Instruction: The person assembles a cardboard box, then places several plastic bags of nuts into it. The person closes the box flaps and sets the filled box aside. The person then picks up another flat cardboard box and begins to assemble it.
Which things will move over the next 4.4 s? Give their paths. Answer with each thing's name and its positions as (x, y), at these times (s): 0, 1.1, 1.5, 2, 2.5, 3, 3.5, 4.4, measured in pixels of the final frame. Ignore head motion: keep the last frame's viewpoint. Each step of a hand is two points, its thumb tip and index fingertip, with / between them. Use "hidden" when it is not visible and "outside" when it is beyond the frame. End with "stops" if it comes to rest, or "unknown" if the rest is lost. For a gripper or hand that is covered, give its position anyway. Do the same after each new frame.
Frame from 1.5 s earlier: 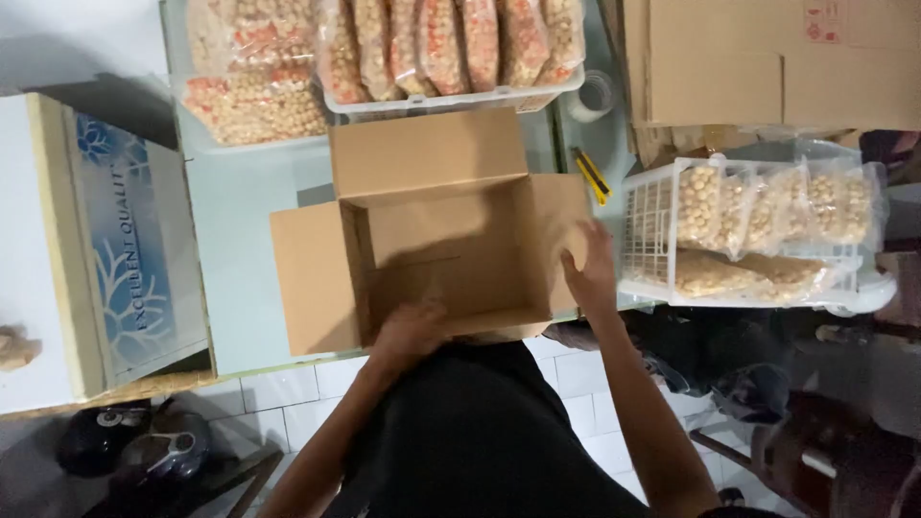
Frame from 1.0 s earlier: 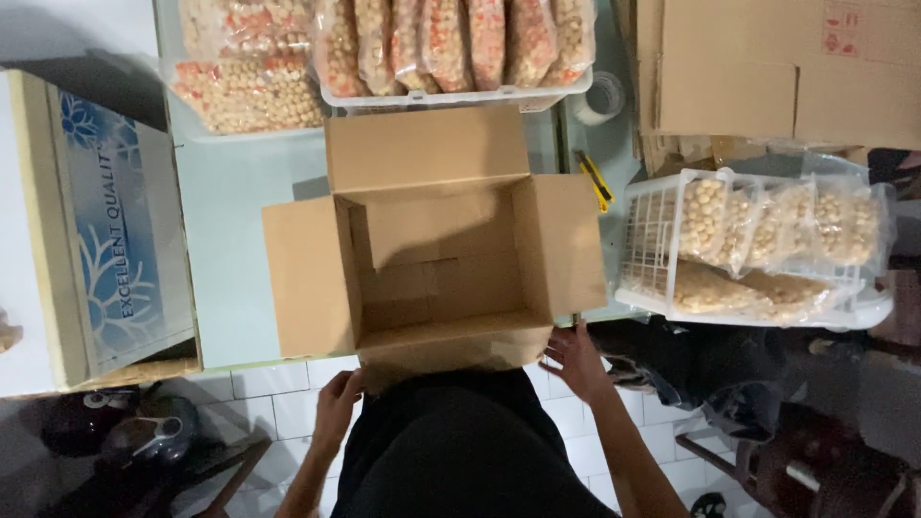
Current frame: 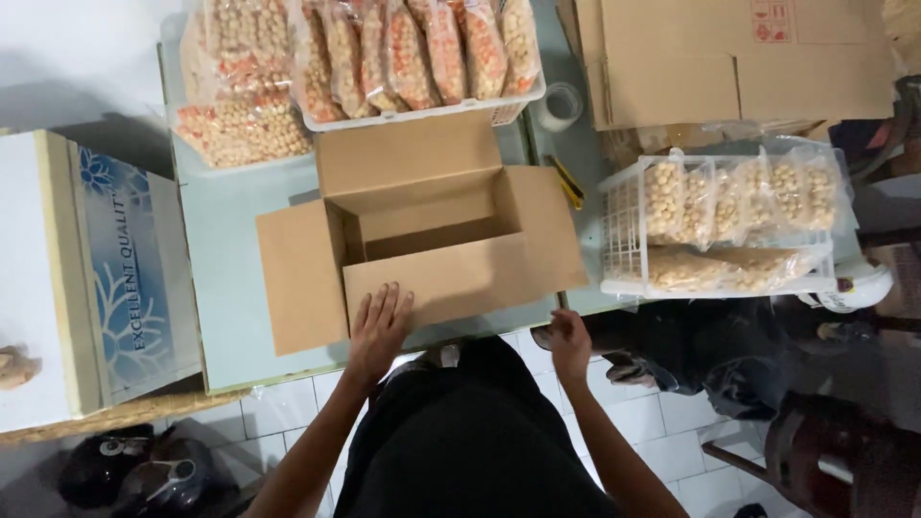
brown cardboard box: (426, 237) (411, 239) (439, 228) (436, 233) (443, 229) (440, 213) (431, 212) (411, 217)
left hand: (411, 324)/(412, 294) (321, 174)/(320, 189) (365, 201)/(354, 183) (420, 247)/(393, 206) (471, 243)/(459, 204) (483, 240)/(465, 210) (502, 257)/(502, 252) (460, 191)/(461, 141)
right hand: (552, 328)/(550, 311) (539, 213)/(554, 261) (539, 239)/(546, 255) (452, 241)/(504, 197) (477, 235)/(515, 190) (551, 185)/(550, 172) (537, 178)/(544, 171) (505, 206)/(512, 150)

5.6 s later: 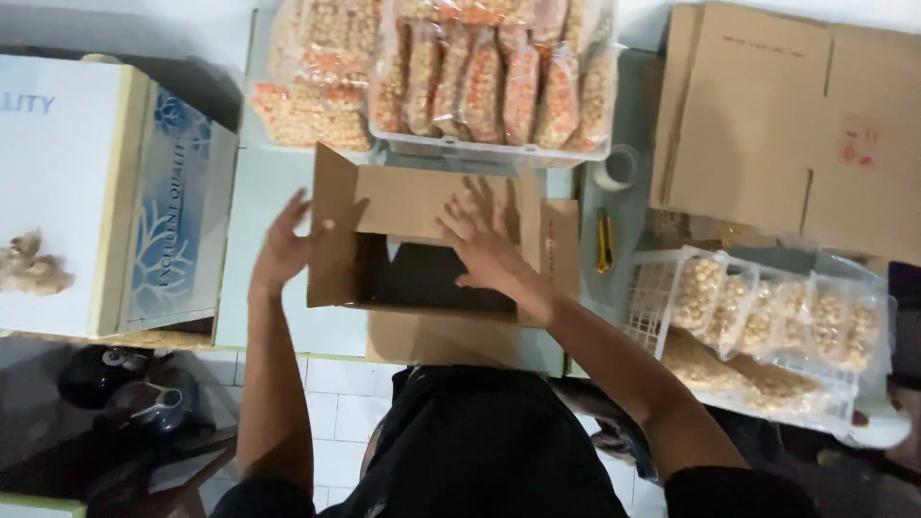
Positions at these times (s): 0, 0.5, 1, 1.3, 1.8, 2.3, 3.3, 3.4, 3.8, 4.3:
brown cardboard box: (432, 248) (439, 252) (444, 249) (445, 246) (455, 247) (445, 245) (455, 239) (459, 238) (465, 236) (468, 235)
left hand: (334, 227)/(303, 190) (346, 237)/(338, 179) (375, 308)/(361, 257) (375, 301)/(367, 282) (385, 312)/(350, 237) (378, 301)/(371, 244) (381, 298)/(346, 206) (380, 294)/(345, 206) (382, 290)/(353, 219) (384, 291)/(362, 226)
right hand: (456, 282)/(435, 220) (396, 234)/(385, 209) (400, 225)/(393, 200) (421, 230)/(401, 199) (480, 224)/(473, 184) (504, 272)/(511, 232) (400, 249)/(396, 191) (398, 222)/(394, 190) (398, 168)/(394, 159) (400, 151)/(384, 137)

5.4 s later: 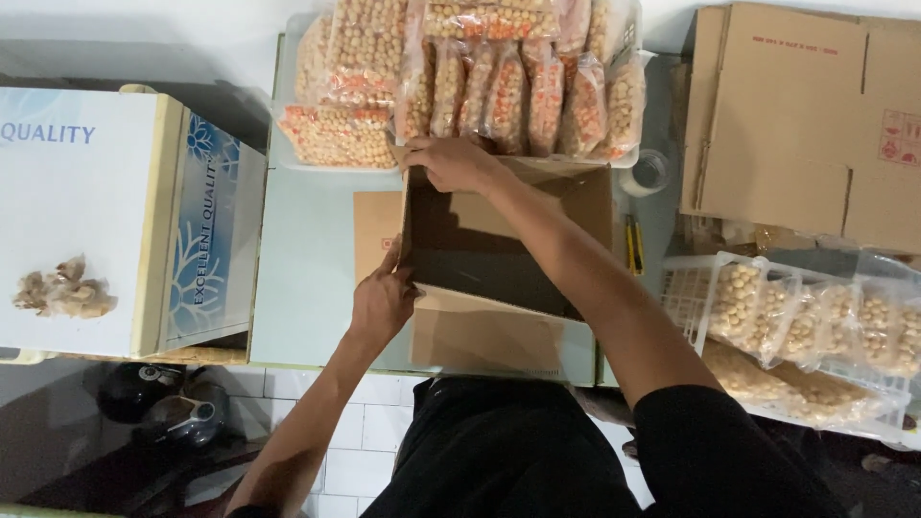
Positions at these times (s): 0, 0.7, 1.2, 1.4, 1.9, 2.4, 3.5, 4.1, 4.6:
brown cardboard box: (504, 242) (507, 230) (503, 233) (504, 232) (502, 233) (502, 233) (495, 228) stops
left hand: (417, 296)/(410, 274) (427, 289)/(416, 267) (421, 285)/(412, 271) (422, 287)/(412, 271) (421, 283)/(407, 247) (417, 286)/(404, 254) (415, 293)/(409, 271) (396, 277)/(394, 251) (396, 285)/(379, 242)
right hand: (433, 165)/(394, 169) (603, 280)/(614, 230) (597, 263)/(589, 254) (609, 291)/(608, 245) (585, 313)/(595, 307) (584, 316)/(589, 311) (595, 315)/(586, 294) (573, 303)/(566, 287) (568, 308)/(561, 300)

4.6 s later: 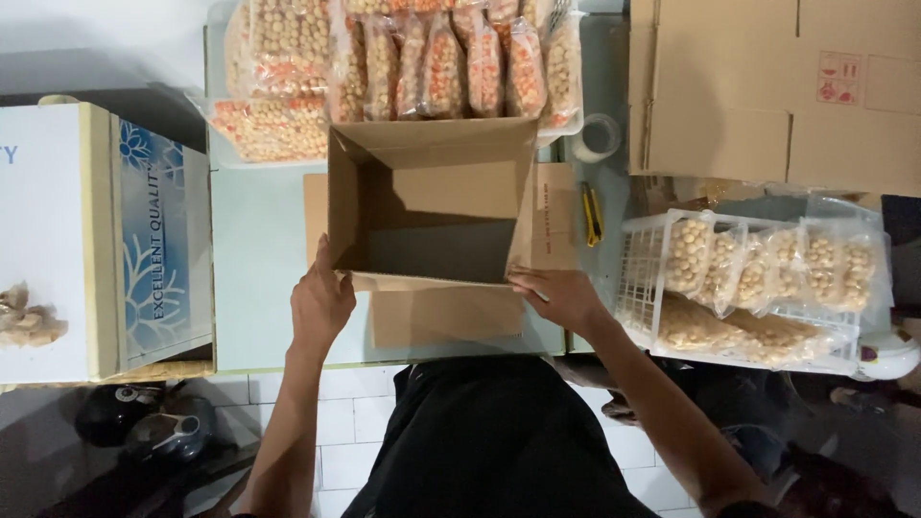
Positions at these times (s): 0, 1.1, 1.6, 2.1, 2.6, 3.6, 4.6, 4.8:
left hand: (346, 281)/(322, 240) (376, 280)/(373, 259) (377, 283)/(373, 261) (378, 276)/(363, 260) (383, 260)/(353, 226) (390, 255)/(359, 222) (385, 258)/(373, 238) (387, 255)/(367, 225)
right hand: (519, 285)/(512, 278) (501, 272)/(495, 229) (526, 196)/(524, 161) (528, 198)/(529, 167) (519, 216)/(521, 181) (499, 295)/(486, 235) (512, 294)/(545, 228) (518, 278)/(528, 244)

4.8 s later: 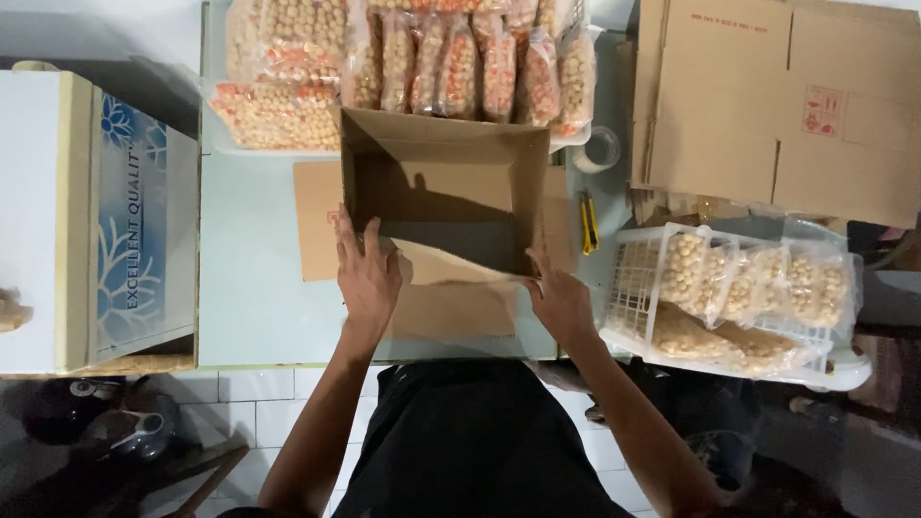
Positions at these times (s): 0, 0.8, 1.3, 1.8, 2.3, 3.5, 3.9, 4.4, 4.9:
brown cardboard box: (443, 204) (430, 209) (426, 224) (413, 236) (414, 239) (444, 228) (453, 236) (438, 236) (410, 250)
left hand: (394, 252)/(377, 220) (356, 263)/(339, 237) (364, 290)/(339, 260) (288, 277)/(287, 281) (260, 287)/(273, 264) (393, 299)/(404, 260) (408, 283)/(401, 250) (473, 226)/(470, 182) (486, 315)/(483, 305)
right hand: (523, 280)/(534, 247) (507, 280)/(514, 255) (518, 311)/(511, 291) (507, 277)/(531, 250) (502, 248)/(513, 227) (422, 199)/(421, 168) (454, 240)/(455, 220) (536, 235)/(547, 213) (521, 236)/(521, 229)

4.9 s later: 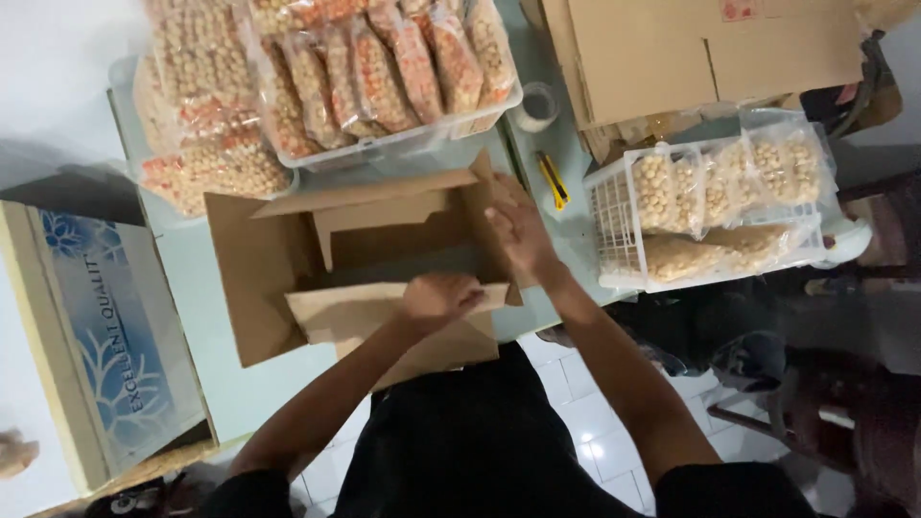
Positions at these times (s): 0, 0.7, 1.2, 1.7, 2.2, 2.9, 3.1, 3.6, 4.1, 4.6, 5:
brown cardboard box: (381, 259) (372, 254) (365, 238) (363, 233) (365, 233) (377, 241) (368, 230) (359, 241) (365, 229) (352, 228) (382, 231)
left hand: (477, 298)/(472, 289) (473, 313)/(485, 294) (462, 306)/(467, 285) (459, 270)/(418, 256) (262, 256)/(212, 220) (327, 258)/(315, 230) (280, 257)/(278, 225) (266, 262)/(271, 228) (353, 234)/(330, 221) (254, 263)/(199, 207) (281, 255)/(239, 195)
right hand: (485, 210)/(483, 203) (454, 222)/(452, 166) (433, 117)/(436, 106) (404, 239)/(404, 229) (412, 242)/(389, 239) (397, 280)/(393, 251) (401, 288)/(397, 273) (329, 302)/(314, 292) (350, 310)/(314, 301) (343, 296)/(329, 296) (348, 258)/(351, 244)

